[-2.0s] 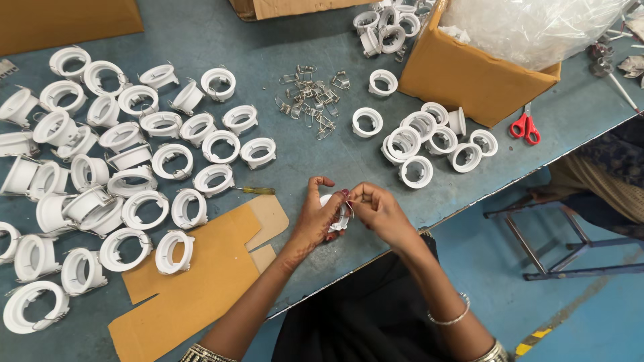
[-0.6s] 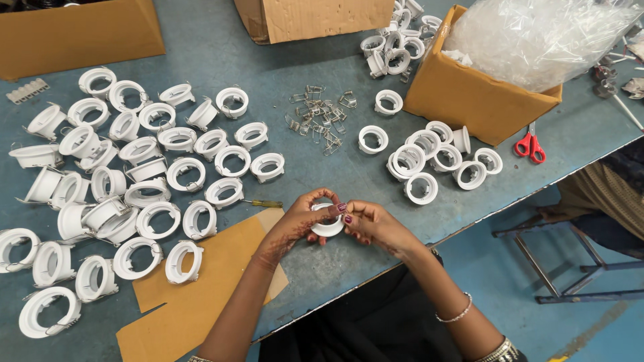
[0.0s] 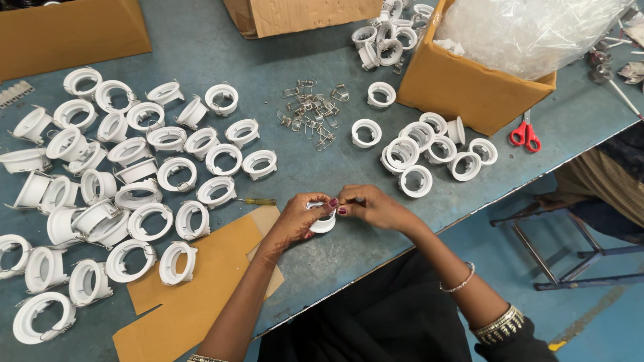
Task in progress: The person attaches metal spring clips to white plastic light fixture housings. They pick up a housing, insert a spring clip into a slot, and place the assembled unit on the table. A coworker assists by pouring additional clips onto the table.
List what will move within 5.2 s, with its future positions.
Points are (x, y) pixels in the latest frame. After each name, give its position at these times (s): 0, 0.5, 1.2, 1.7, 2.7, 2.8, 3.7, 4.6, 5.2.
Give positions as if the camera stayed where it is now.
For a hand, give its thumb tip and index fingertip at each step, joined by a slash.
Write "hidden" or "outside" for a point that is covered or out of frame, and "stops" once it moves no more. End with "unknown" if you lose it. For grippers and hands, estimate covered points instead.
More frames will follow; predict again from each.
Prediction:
white plastic ring housing: (321, 217) (320, 216) (326, 217) (322, 210) (322, 213) (320, 211) (318, 189) (308, 207) (316, 223)
metal spring clip: hidden hidden hidden hidden hidden hidden hidden (327, 152) (326, 196)
left hand: (336, 203)/(334, 212) (334, 201)/(335, 209) (331, 201)/(338, 208) (331, 205)/(331, 196) (335, 207)/(333, 200) (330, 205)/(327, 195) (313, 184)/(319, 169) (305, 179)/(311, 182) (319, 184)/(322, 192)
right hand: (340, 213)/(344, 211) (339, 211)/(345, 214) (349, 214)/(349, 214) (343, 199)/(343, 189) (343, 203)/(338, 198) (342, 205)/(336, 194) (331, 215)/(333, 209) (324, 163)/(333, 150) (342, 197)/(336, 196)

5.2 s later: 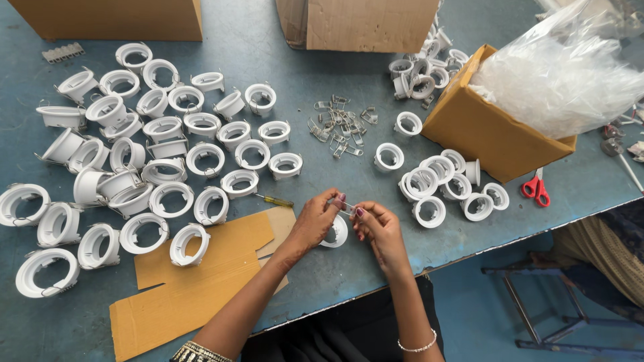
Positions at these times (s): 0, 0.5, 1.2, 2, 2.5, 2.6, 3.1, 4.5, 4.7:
white plastic ring housing: (333, 231) (337, 241) (339, 242) (330, 202) (341, 237) (342, 247) (331, 246) (353, 232) (350, 236)
metal spring clip: (346, 208) (350, 217) (353, 218) (362, 210) (379, 206) (381, 206) (365, 217) (368, 249) (361, 267)
left hand: (343, 196)/(342, 204) (356, 215)/(347, 216) (352, 208)/(348, 222) (320, 185)/(330, 181) (335, 191)/(358, 199) (329, 188)/(352, 202) (322, 179)/(335, 181) (348, 202)/(360, 222) (353, 208)/(359, 227)
right hand: (362, 212)/(355, 210) (353, 221)/(351, 217) (355, 220)/(356, 216) (361, 216)/(353, 203) (374, 213)/(369, 200) (376, 213)/(372, 201) (362, 225)/(361, 211) (370, 256)/(353, 251) (368, 262)/(352, 261)

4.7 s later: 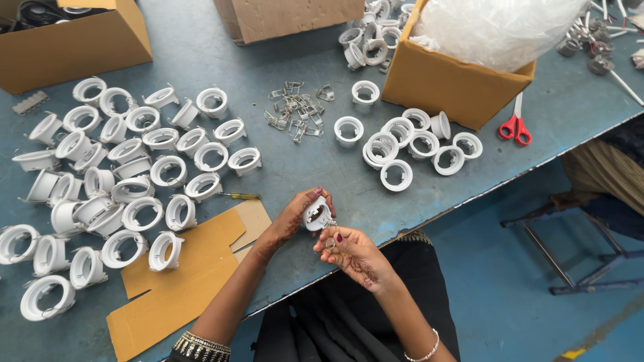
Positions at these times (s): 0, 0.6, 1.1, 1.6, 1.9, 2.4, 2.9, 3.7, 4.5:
metal spring clip: (331, 241) (334, 234) (331, 234) (332, 236) (332, 242) (340, 240) (340, 235) (342, 239) (335, 222)
left hand: (316, 187)/(328, 204) (317, 194)/(339, 198) (315, 193)/(334, 210) (336, 217)/(331, 218) (338, 223)/(333, 223) (345, 222)/(335, 215) (344, 216)/(335, 214) (344, 221)/(333, 220) (341, 207)/(327, 200)
right hand: (336, 235)/(322, 237) (343, 228)/(332, 229) (338, 230)/(327, 231) (337, 233)/(326, 233) (339, 230)/(324, 236) (342, 228)/(339, 227) (343, 222)/(340, 222) (342, 229)/(338, 229) (337, 213)/(330, 217)

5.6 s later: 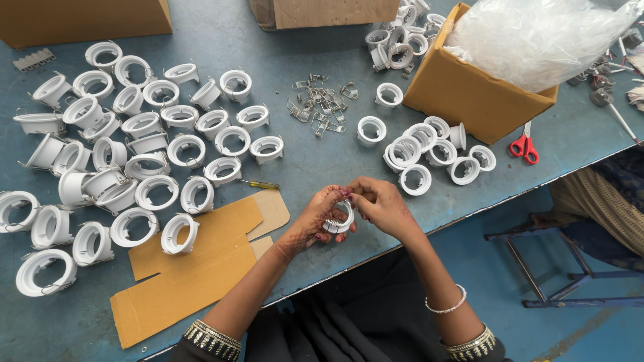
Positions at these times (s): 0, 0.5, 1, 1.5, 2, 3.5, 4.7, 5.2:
left hand: (344, 189)/(347, 195) (346, 196)/(350, 201) (347, 190)/(344, 195) (345, 193)/(343, 201) (342, 195)/(345, 206) (349, 211)/(344, 203) stops
right hand: (352, 198)/(349, 197) (353, 204)/(340, 202) (353, 199)/(351, 206) (349, 203)/(354, 212) (348, 204)/(357, 209) (356, 202)/(354, 193) (358, 198)/(361, 201) (356, 201)/(360, 202)

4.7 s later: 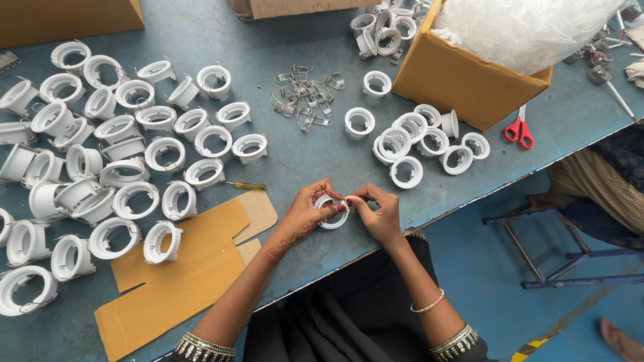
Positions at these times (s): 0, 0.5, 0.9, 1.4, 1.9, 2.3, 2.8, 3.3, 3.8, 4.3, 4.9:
white plastic ring housing: (331, 211) (330, 212) (334, 212) (335, 207) (334, 211) (332, 207) (302, 176) (258, 49) (233, 56) (235, 62) (235, 62)
white plastic ring housing: (359, 123) (359, 123) (359, 123) (359, 123) (359, 123) (359, 123) (359, 123) (359, 123) (359, 123) (365, 123) (294, 157)
left hand: (342, 208)/(334, 202) (338, 208)/(334, 199) (343, 208)/(338, 194) (343, 206)/(340, 197) (346, 210)/(338, 204) (337, 200)/(332, 191) (295, 165)/(297, 156) (260, 62)/(270, 49) (239, 70)/(245, 52) (361, 141)/(359, 129) (281, 139)/(303, 147)
right hand: (349, 197)/(353, 199) (347, 199)/(352, 200) (352, 202)/(353, 199) (352, 200)/(352, 197) (352, 201)/(355, 201) (350, 209)/(342, 196) (346, 196)/(338, 185) (349, 190)/(340, 189) (354, 186)/(344, 186) (355, 187)/(345, 187) (337, 160)/(335, 156)

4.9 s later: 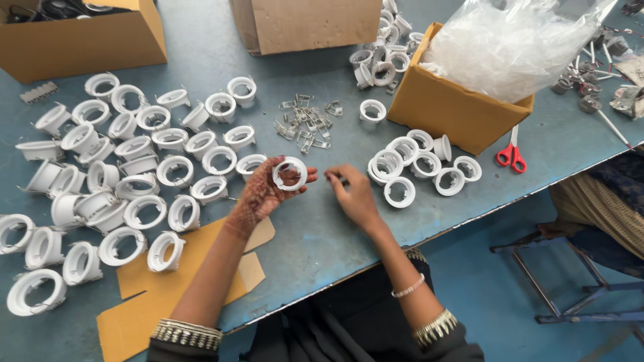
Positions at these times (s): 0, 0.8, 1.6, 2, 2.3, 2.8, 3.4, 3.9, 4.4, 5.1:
white plastic ring housing: (290, 174) (297, 190) (299, 190) (305, 193) (305, 193) (299, 187) (298, 188) (299, 187) (297, 185) (306, 196)
left hand: (278, 158)/(299, 165) (312, 185)/(321, 177) (316, 189)/(318, 184) (324, 194)/(320, 191) (325, 194)/(319, 192) (319, 185)/(313, 184) (316, 188)/(307, 185) (317, 189)/(310, 186) (290, 158)/(313, 177) (307, 179)/(331, 180)
right hand: (331, 178)/(329, 175) (327, 187)/(323, 180) (321, 194)/(318, 191) (326, 193)/(325, 196) (330, 193)/(330, 194) (317, 196)/(317, 187) (318, 198)/(314, 189) (318, 197)/(311, 191) (328, 195)/(321, 196) (324, 197)/(319, 192)

